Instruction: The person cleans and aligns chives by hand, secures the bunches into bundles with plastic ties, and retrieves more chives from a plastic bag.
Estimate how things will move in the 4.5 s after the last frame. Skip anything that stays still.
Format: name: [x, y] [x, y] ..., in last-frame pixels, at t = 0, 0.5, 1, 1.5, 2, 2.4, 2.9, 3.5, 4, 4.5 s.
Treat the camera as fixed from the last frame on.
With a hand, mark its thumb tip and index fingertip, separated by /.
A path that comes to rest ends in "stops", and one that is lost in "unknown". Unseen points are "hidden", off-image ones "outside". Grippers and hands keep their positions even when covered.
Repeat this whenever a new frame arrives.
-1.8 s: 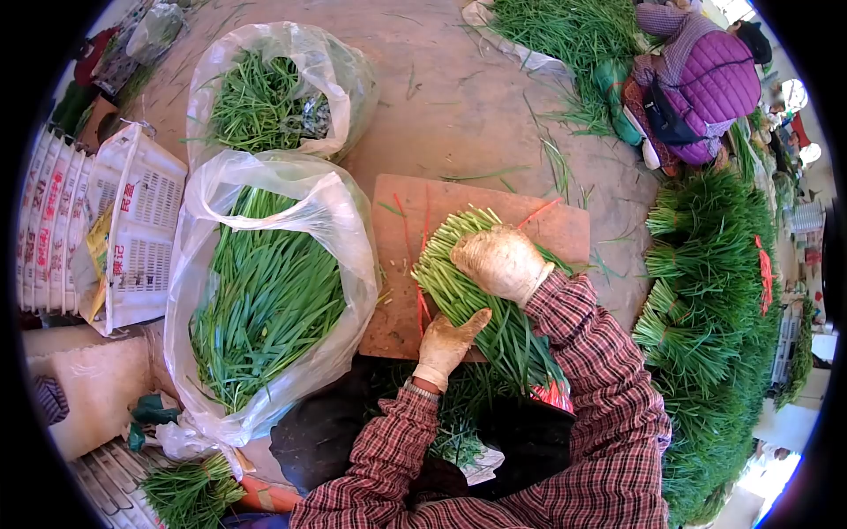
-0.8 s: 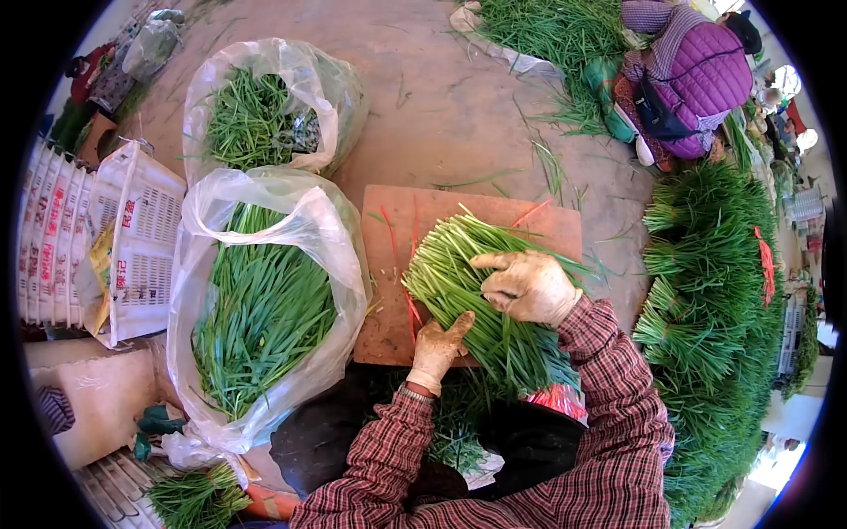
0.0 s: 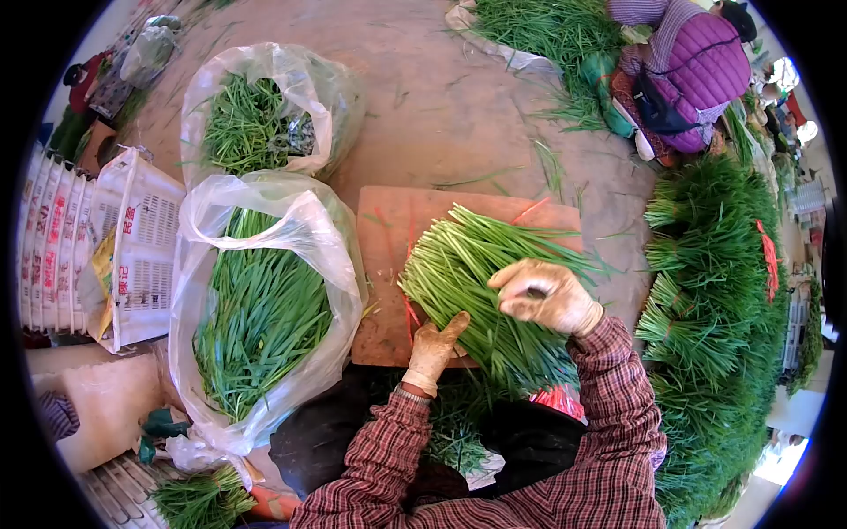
left hand: [465, 320]/[457, 321] [464, 324]/[459, 314] [465, 319]/[453, 320] [468, 331]/[463, 324] [466, 310]/[468, 317] [477, 299]/[492, 305] [439, 347]/[426, 328] [443, 339]/[431, 324] [485, 318]/[467, 311] [468, 385]/[457, 380]
right hand: [504, 311]/[506, 304] [495, 336]/[503, 309] [500, 344]/[507, 351] [474, 240]/[480, 203] [501, 283]/[508, 256] [482, 332]/[505, 253] [493, 305]/[505, 245] [493, 308]/[507, 244] stops

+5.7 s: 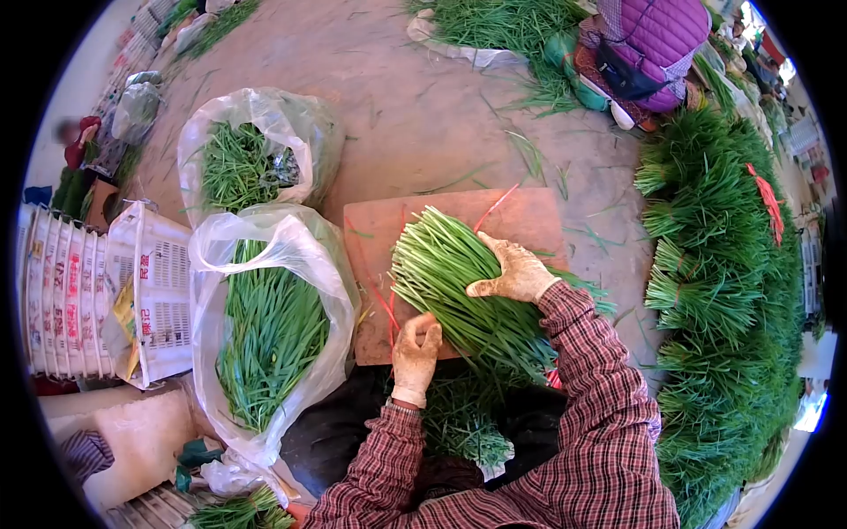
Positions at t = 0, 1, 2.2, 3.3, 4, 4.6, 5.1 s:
left hand: [444, 328]/[439, 324] [434, 311]/[426, 303] [451, 295]/[432, 281] [435, 291]/[431, 290] [446, 297]/[440, 298] [434, 329]/[418, 322] [443, 327]/[434, 326]

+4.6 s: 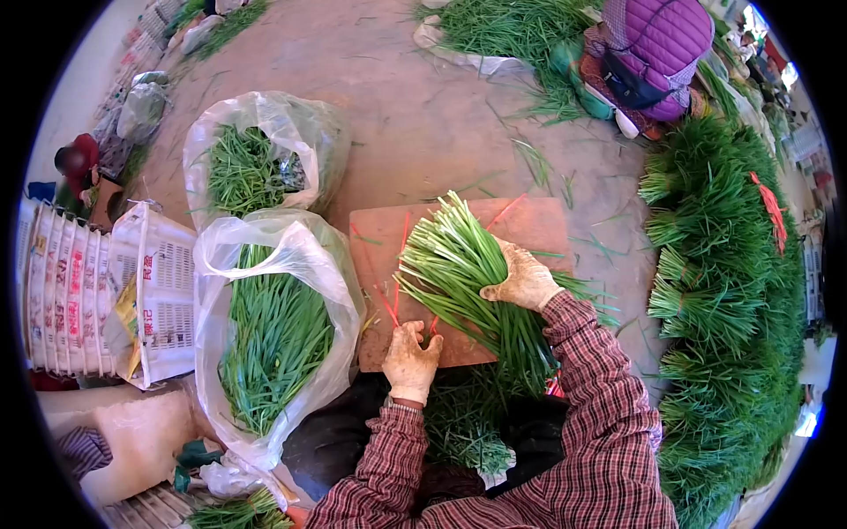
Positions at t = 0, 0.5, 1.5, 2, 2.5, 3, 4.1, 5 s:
bunch of green chives: [474, 278] [472, 283] [470, 286] [470, 286] [501, 287] [497, 301] stops
red plastic tie: [502, 214] [491, 220] [486, 211] [486, 219] [479, 241] [479, 280] stops
left hand: [438, 337]/[423, 330] [448, 336]/[439, 334] [449, 343]/[444, 331] [462, 344]/[460, 327] [496, 300]/[510, 284] [477, 284]/[471, 265] [475, 280]/[469, 268] [473, 281]/[467, 271]
right hand: [486, 291]/[488, 233] [479, 305]/[491, 243] [477, 226]/[490, 225] [492, 238]/[498, 234] [484, 245]/[483, 239] [491, 267]/[485, 253] stops

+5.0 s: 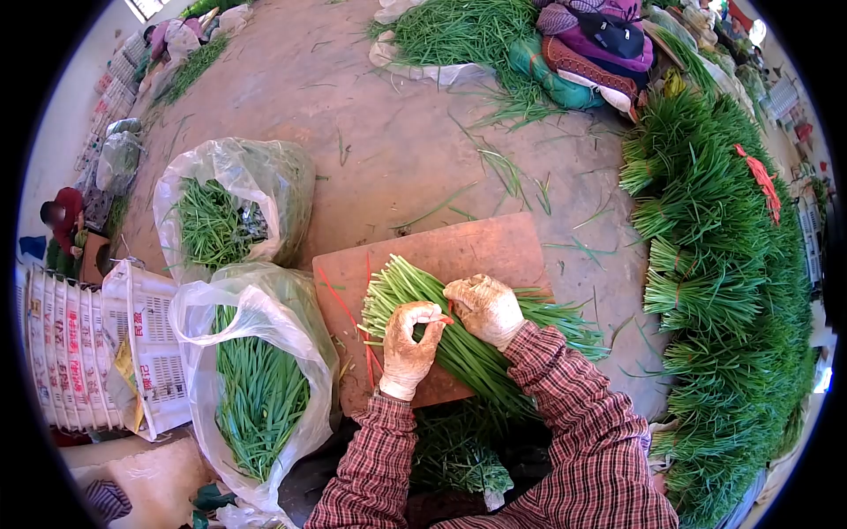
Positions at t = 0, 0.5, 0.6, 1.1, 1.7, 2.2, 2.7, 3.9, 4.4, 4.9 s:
bunch of green chives: [466, 344] [466, 345] [466, 345] [470, 350] [475, 347] [555, 289] [545, 311] [559, 230] [461, 271] [492, 254]
red plastic tie: [449, 315] [449, 314] [449, 315] [449, 311] [462, 315] [461, 296] [485, 352] [464, 353] [466, 346] [467, 341]
left hand: [439, 321]/[430, 313] [439, 321]/[430, 312] [440, 320]/[431, 311] [441, 315]/[432, 305] [457, 291]/[451, 276] [427, 312]/[420, 295] [485, 379]/[469, 311] [507, 372]/[473, 281] [477, 368]/[461, 299] [502, 355]/[489, 310]
right hand: [458, 304]/[450, 294] [457, 305]/[451, 294] [456, 306]/[451, 295] [458, 321]/[447, 291] [462, 314]/[460, 304] [470, 306]/[472, 300] [496, 377]/[495, 369] [521, 356]/[507, 304] [492, 320]/[482, 293] [490, 343]/[488, 315]

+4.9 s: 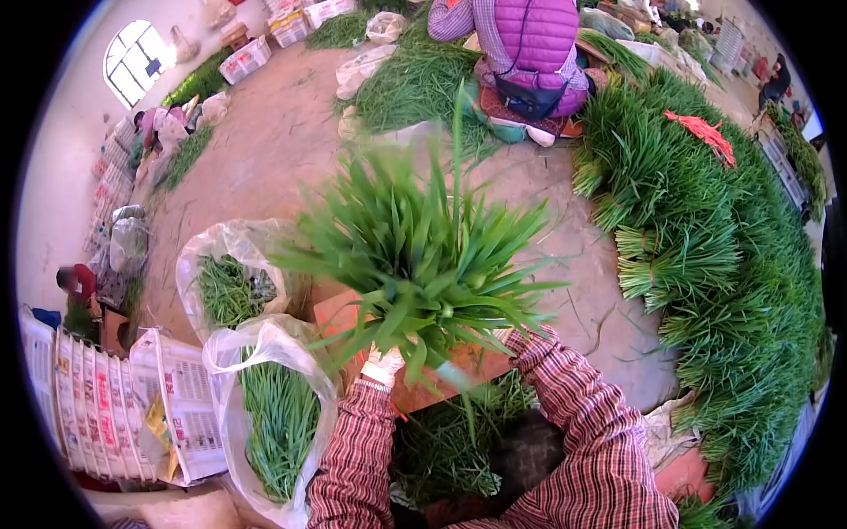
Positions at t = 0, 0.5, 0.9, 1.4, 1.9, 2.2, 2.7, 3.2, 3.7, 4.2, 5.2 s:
bunch of green chives: [417, 264] [434, 308] [435, 304] [442, 295] [440, 297] [455, 292] [448, 298] [447, 296] [455, 295] [473, 294] [366, 397]
red plastic tie: [425, 337] [432, 339] [438, 340] [418, 341] [418, 339] [426, 330] [415, 328] [416, 328] [432, 343] [392, 372] [432, 489]
left hand: [438, 333]/[428, 306] [407, 346]/[440, 341] [439, 357]/[435, 341] [434, 367]/[396, 322] [438, 362]/[397, 326] [431, 361]/[397, 319] [408, 381]/[401, 373] [410, 388]/[407, 388] [448, 368]/[403, 328] [444, 353]/[434, 328] [357, 451]/[331, 420]
right hand: [435, 331]/[436, 315] [450, 326]/[449, 331] [452, 357]/[461, 350] [438, 353]/[428, 343] [442, 349]/[439, 345] [442, 331]/[439, 333] [429, 330]/[426, 331] [431, 331]/[428, 332] [451, 355]/[448, 358] [409, 367]/[408, 366] [416, 452]/[415, 416]

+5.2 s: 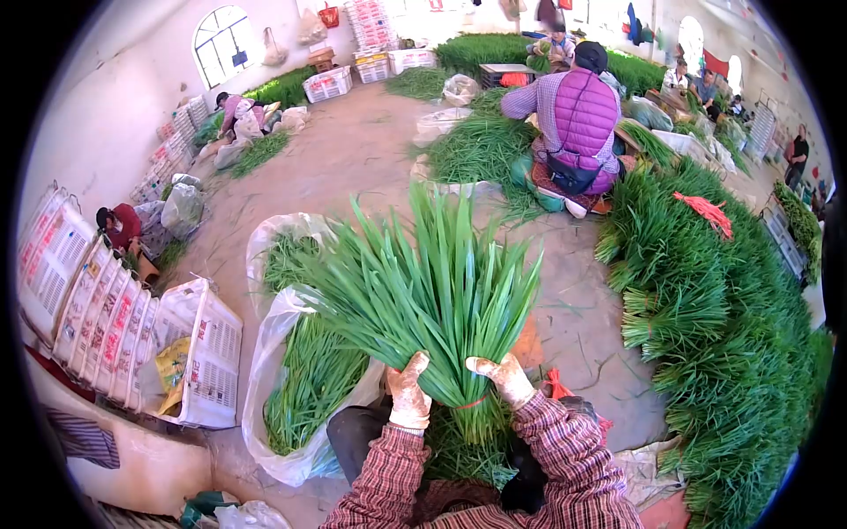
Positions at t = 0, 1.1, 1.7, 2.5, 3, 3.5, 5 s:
bunch of green chives: [443, 317] [457, 373] [415, 313] [617, 480] outside outside hidden
left hand: [426, 355]/[410, 334] [432, 422]/[422, 391] [479, 392]/[473, 367] [610, 481]/[620, 468] [627, 474]/[633, 462] [619, 472]/[624, 459] outside
right hand: [467, 363]/[466, 348] [485, 411]/[494, 373] [506, 454]/[572, 351] [600, 502]/[619, 488] outside outside [541, 514]/[546, 510]

